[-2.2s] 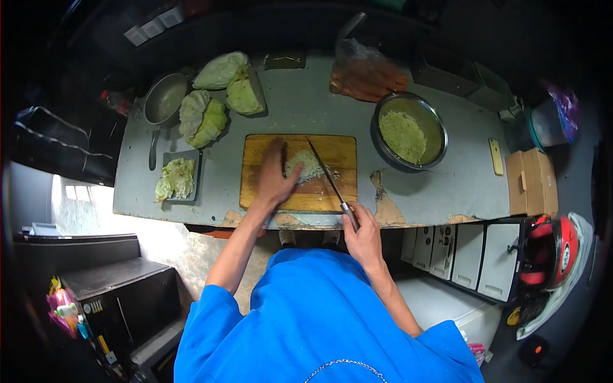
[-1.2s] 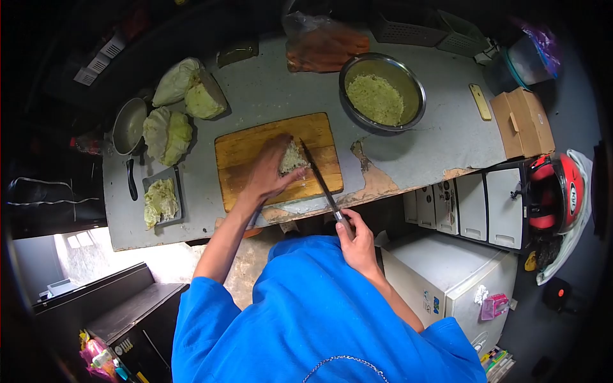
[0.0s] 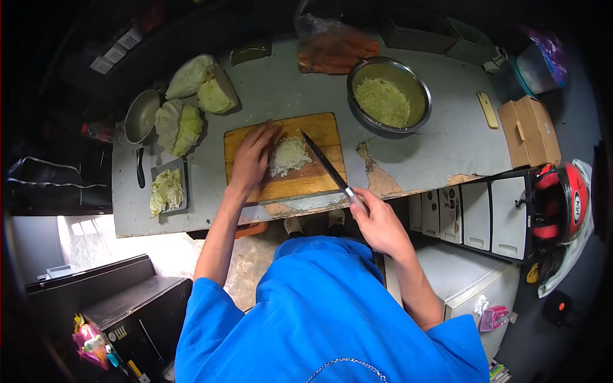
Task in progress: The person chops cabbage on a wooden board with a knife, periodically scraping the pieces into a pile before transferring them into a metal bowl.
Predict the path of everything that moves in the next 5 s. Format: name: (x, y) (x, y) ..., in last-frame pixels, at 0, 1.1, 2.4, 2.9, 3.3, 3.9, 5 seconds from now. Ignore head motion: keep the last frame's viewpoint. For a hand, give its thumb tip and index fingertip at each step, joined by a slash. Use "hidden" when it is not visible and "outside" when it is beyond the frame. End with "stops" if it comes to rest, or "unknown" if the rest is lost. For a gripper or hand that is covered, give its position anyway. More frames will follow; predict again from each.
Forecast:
kitchen knife with dark blade: (333, 172) (306, 165) (310, 163) (304, 166) (303, 175) (296, 169) (299, 175)
left hand: (266, 146)/(277, 128) (289, 136)/(297, 130) (287, 134)/(296, 129) (284, 136)/(293, 131) (289, 138)/(298, 134) (285, 141)/(294, 135) (286, 143)/(296, 138)
right hand: (354, 206)/(357, 196) (319, 200)/(316, 173) (320, 189)/(319, 169) (316, 189)/(311, 167) (313, 203)/(314, 183) (302, 197)/(303, 179) (305, 209)/(307, 186)

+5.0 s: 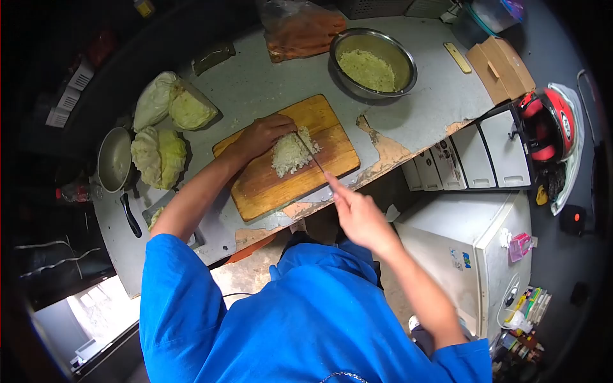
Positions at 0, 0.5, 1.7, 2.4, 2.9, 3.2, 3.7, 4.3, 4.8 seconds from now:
kitchen knife with dark blade: (317, 164) (317, 168) (311, 165) (306, 165) (304, 171) (308, 163) (308, 170) (298, 179) (292, 181)
right hand: (336, 197)/(328, 174) (332, 200)/(328, 175) (327, 196)/(322, 176) (325, 196)/(319, 175) (319, 209)/(317, 186) (325, 185)/(317, 164) (322, 192)/(317, 171) (306, 218)/(309, 191) (296, 221)/(299, 194)

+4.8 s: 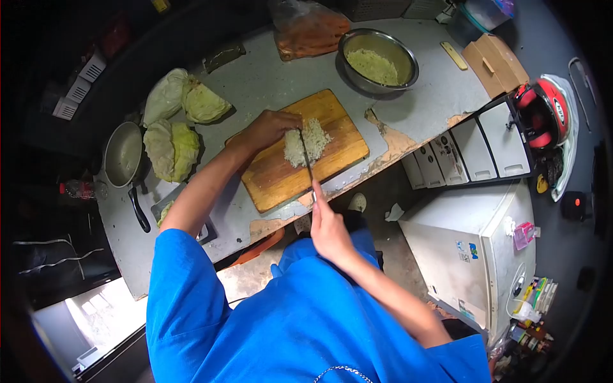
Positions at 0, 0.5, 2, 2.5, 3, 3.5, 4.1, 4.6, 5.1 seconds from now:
kitchen knife with dark blade: (308, 168) (301, 172) (332, 142) (326, 140) (332, 136) (348, 126) (346, 144) (355, 122) (355, 135)
pile of chopped cabbage: (306, 144) (306, 144) (311, 136) (310, 138) (311, 132) (318, 124) (326, 118) (337, 118) (337, 118)
left hand: (291, 128)/(302, 124) (287, 130)/(299, 127) (325, 139)/(292, 117) (327, 151)/(290, 126) (323, 141)/(283, 128) (322, 127)/(292, 114) (337, 125)/(302, 111) (324, 117)/(307, 105) (376, 88)/(378, 80)
right hand: (314, 206)/(316, 180) (297, 212)/(307, 184) (361, 164)/(358, 167) (352, 166)/(357, 171) (357, 164)/(360, 171) (373, 151)/(377, 158) (366, 164)/(366, 183) (385, 152)/(385, 144) (383, 159)/(383, 152)

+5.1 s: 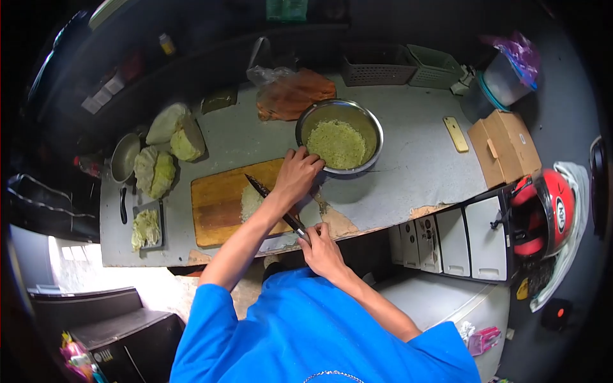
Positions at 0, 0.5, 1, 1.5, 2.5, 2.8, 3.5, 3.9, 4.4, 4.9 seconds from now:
kitchen knife with dark blade: (282, 211) (291, 226) (278, 213) (261, 226) (356, 189) (347, 181) (281, 208) (264, 232) (305, 200) (339, 182)
pile of chopped cabbage: (253, 202) (253, 202) (260, 196) (252, 205) (320, 171) (324, 176) stops
metal mixing bowl: (339, 137) (315, 165) (322, 164) stops
left hand: (315, 170)/(320, 162) (286, 215)/(282, 192) (271, 201)/(249, 176) (247, 192)/(249, 183) (318, 150)/(318, 147) (323, 172)/(328, 158) (239, 204)/(227, 191) (253, 208)/(240, 193) (291, 159)/(285, 135) (269, 168)/(269, 150)
right hand: (301, 240)/(308, 233) (302, 245)/(304, 237) (295, 245)/(294, 230) (271, 249)/(271, 233) (362, 213)/(364, 197) (362, 212)/(362, 198) (300, 238)/(298, 223) (275, 252)/(272, 238) (316, 230)/(322, 208) (353, 221)/(359, 208)

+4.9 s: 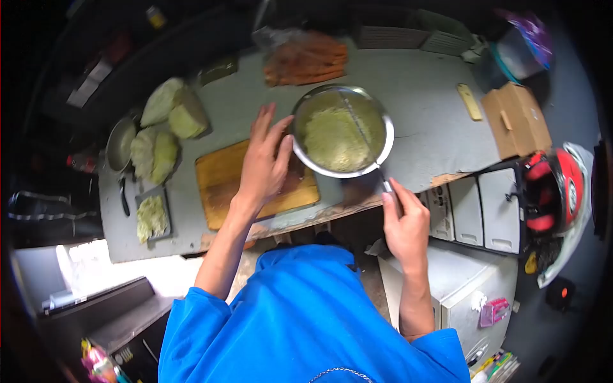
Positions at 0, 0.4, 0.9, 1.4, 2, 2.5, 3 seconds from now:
kitchen knife with dark blade: (371, 151) (299, 185) (275, 206) (371, 147) (307, 180) (276, 204) (393, 150)
left hand: (290, 138)/(289, 117) (263, 194)/(238, 178) (266, 176)/(251, 155) (332, 134)/(319, 107) (261, 195)/(234, 179) (267, 180)/(248, 160) (339, 149)/(327, 124)
right hand: (388, 194)/(392, 180) (316, 216)/(316, 200) (288, 230)/(285, 214) (393, 198)/(391, 179) (320, 210)/(320, 193) (291, 225)/(286, 209) (402, 188)/(404, 169)

